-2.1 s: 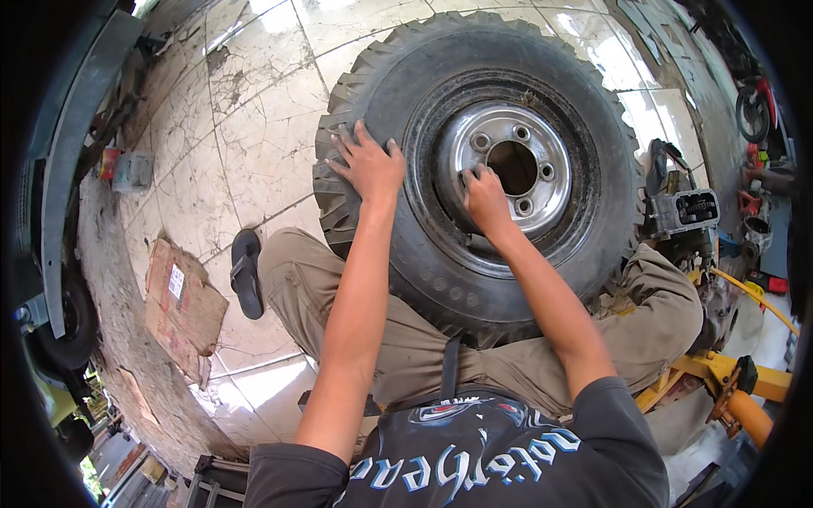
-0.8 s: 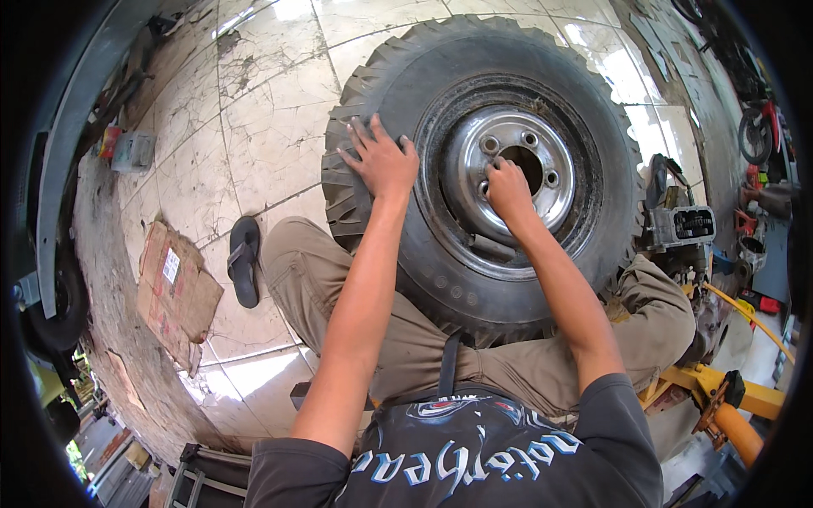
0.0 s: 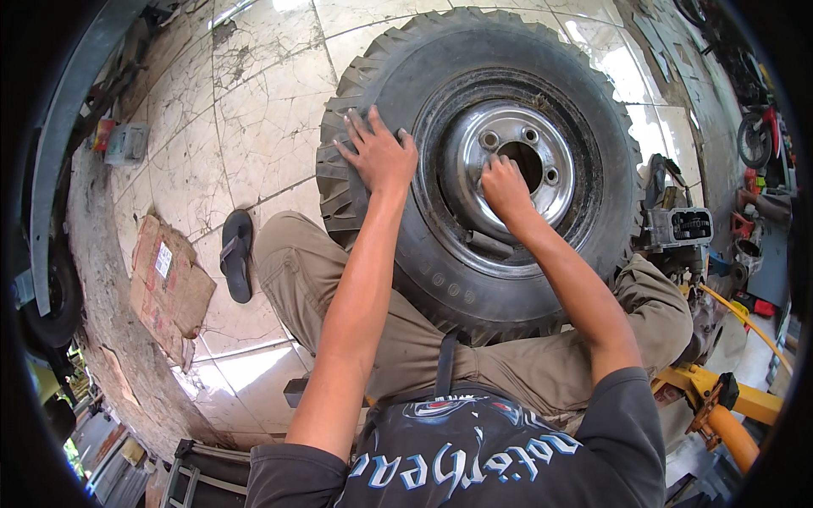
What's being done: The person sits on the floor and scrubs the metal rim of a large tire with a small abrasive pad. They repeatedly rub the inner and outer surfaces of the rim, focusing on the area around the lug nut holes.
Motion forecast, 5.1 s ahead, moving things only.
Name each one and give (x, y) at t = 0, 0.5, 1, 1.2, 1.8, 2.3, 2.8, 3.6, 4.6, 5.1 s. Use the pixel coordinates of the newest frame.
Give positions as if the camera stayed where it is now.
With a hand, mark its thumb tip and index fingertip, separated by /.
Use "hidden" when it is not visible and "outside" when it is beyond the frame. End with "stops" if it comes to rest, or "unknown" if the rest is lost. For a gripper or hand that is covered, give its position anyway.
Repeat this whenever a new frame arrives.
small dark abrasive pad: (493, 161) (495, 142) (550, 183) (543, 192) (539, 190) (490, 191) (478, 198) (507, 180) (489, 155) (487, 156)
right hand: (490, 175)/(491, 170) (488, 160)/(488, 160) (542, 175)/(544, 173) (539, 184)/(541, 181) (534, 183)/(537, 180) (490, 177)/(485, 176) (498, 191)/(487, 175) (494, 178)/(496, 170) (490, 172)/(479, 168) (488, 173)/(475, 167)

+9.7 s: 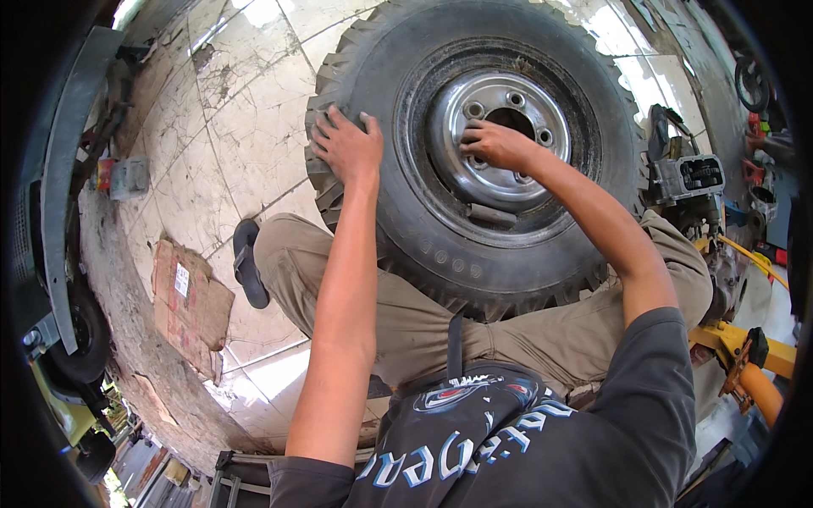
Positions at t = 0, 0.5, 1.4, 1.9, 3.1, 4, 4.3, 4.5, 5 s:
small dark abrasive pad: (469, 135) (477, 141) (493, 134) (487, 125) (490, 129) (479, 141) (485, 130) (479, 129) (477, 123)
right hand: (478, 154)/(463, 152) (474, 158)/(473, 154) (490, 155)/(479, 141) (487, 148)/(480, 140) (480, 148)/(482, 143) (474, 158)/(477, 152) (481, 149)/(482, 143) (486, 149)/(473, 144) (487, 142)/(471, 141)

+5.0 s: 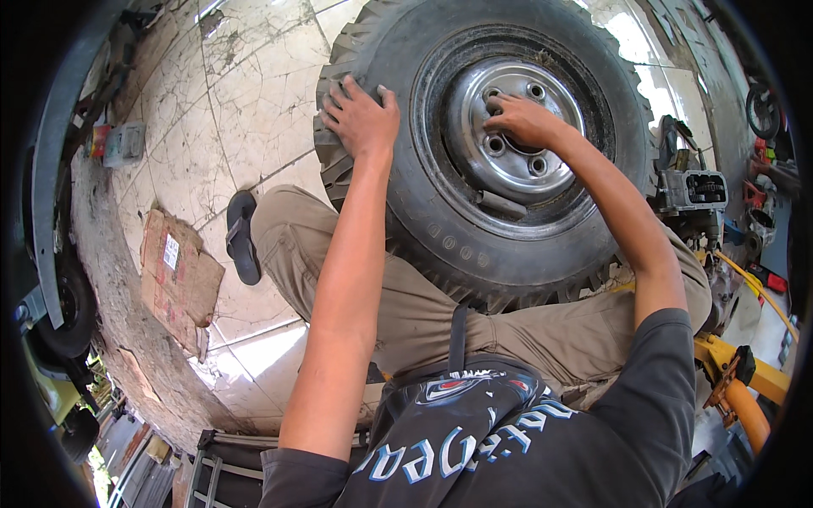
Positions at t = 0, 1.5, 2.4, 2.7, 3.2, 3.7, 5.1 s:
small dark abrasive pad: (494, 109) (530, 105) (542, 153) (544, 151) (542, 151) (540, 153) (521, 123)
left hand: (381, 89)/(342, 79) (382, 88)/(344, 75) (480, 141)/(478, 115) (482, 127)/(477, 103) (478, 133)/(474, 114) (479, 137)/(470, 117) (383, 71)/(365, 59)
right hand: (502, 130)/(486, 127) (520, 103)/(524, 97) (538, 146)/(541, 142) (538, 145)/(541, 139) (537, 147)/(540, 140) (537, 145)/(540, 141) (509, 127)/(515, 120)

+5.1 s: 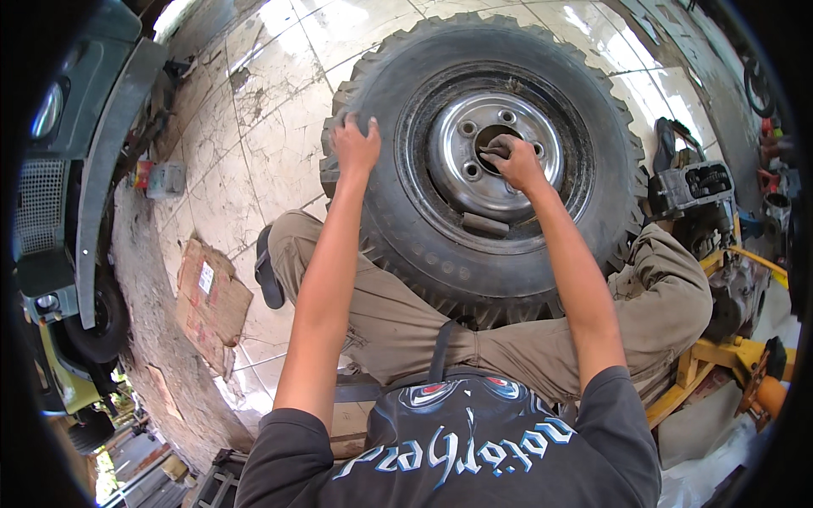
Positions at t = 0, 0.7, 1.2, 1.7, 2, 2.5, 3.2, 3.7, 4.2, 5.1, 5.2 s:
small dark abrasive pad: (497, 150) (474, 150) (468, 152) (469, 152) (471, 150) (473, 145) (470, 155) (472, 158) (471, 148) (480, 130) (480, 130)
right hand: (485, 156)/(492, 148) (480, 168)/(472, 162) (473, 168)/(464, 166) (475, 169)/(463, 167) (481, 165)/(467, 159) (489, 159)/(470, 156) (485, 160)/(466, 159) (487, 169)/(468, 165) (484, 163)/(466, 165) (487, 150)/(470, 147) (487, 150)/(470, 146)

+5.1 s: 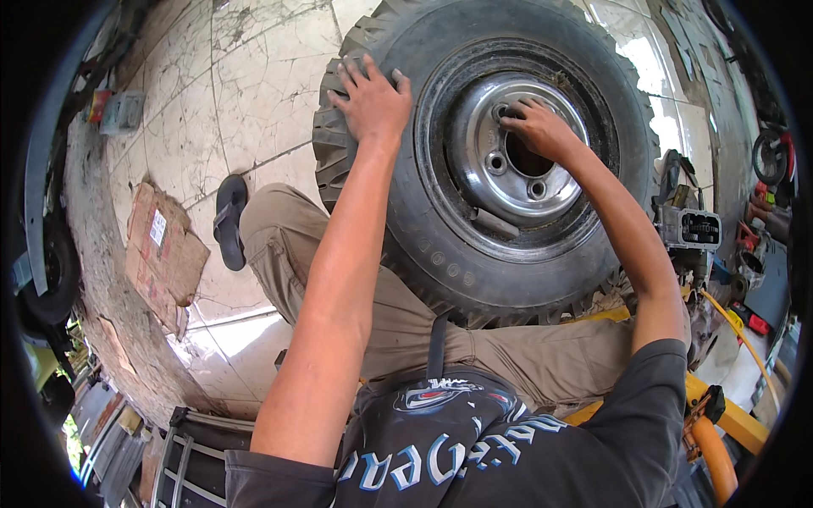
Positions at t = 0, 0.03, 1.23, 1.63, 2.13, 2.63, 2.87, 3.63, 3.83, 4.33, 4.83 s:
small dark abrasive pad: (512, 114) (512, 115) (495, 153) (508, 174) (567, 158) (559, 173) (557, 172) (622, 191) (618, 193) (619, 202) (611, 197)
left hand: (394, 73)/(358, 55) (395, 73)/(359, 55) (394, 72)/(360, 54) (398, 73)/(364, 53) (492, 164)/(494, 137) (484, 171)/(473, 139) (504, 166)/(484, 165) (522, 170)/(512, 149) (537, 208)/(512, 179) (550, 198)/(552, 170) (554, 191)/(549, 173)
right hand: (514, 139)/(495, 130) (514, 139)/(496, 128) (492, 170)/(494, 167) (507, 183)/(507, 180) (562, 161)/(564, 151) (550, 168)/(551, 162) (550, 165)/(552, 160) (621, 180)/(619, 181) (618, 182)/(617, 183) (621, 192)/(618, 192) (612, 188)/(610, 189)

